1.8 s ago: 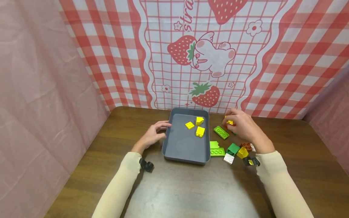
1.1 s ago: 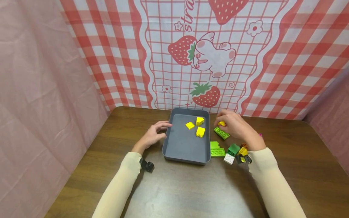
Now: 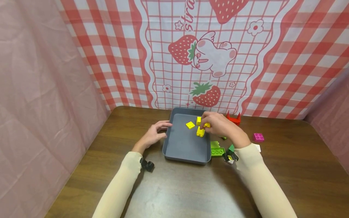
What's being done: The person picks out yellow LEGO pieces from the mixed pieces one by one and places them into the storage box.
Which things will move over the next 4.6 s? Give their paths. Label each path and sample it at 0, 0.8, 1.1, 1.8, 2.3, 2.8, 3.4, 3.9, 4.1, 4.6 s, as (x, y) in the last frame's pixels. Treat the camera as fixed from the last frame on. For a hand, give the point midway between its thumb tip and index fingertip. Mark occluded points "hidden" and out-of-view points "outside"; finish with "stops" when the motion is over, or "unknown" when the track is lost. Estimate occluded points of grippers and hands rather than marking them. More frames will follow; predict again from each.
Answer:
flat yellow square LEGO tile: (207, 125) (197, 124) (195, 125) (189, 129) (189, 131) (188, 133) stops
right hand: (205, 129) (196, 129) (193, 131) (188, 134) (189, 137) (189, 139) (188, 139) (187, 138) stops

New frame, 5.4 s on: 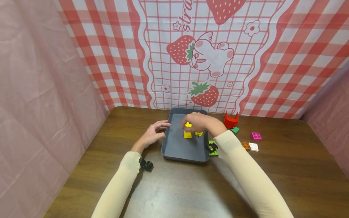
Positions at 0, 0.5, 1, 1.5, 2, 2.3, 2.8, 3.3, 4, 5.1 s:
right hand: (187, 131) (186, 133) (189, 135) (194, 137) (200, 139) (207, 140) (215, 139) (226, 135) (241, 138) (238, 149)

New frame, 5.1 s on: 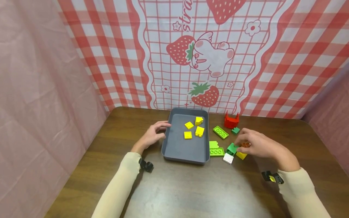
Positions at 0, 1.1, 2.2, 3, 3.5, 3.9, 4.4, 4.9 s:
tall yellow LEGO brick: (242, 155) (241, 155) (241, 151) (241, 151) (241, 150) (243, 147) (242, 143) (238, 138)
right hand: (239, 149) (239, 155) (238, 154) (238, 156) (238, 155) (240, 151) (238, 147) (235, 141)

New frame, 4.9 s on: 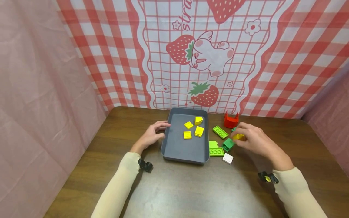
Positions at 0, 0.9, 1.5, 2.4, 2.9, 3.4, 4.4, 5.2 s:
tall yellow LEGO brick: (238, 137) (236, 139) (236, 131) (225, 126) (216, 126) (207, 124) (199, 131) (196, 140)
right hand: (235, 141) (232, 142) (231, 135) (222, 130) (213, 130) (204, 128) (198, 137) (197, 145)

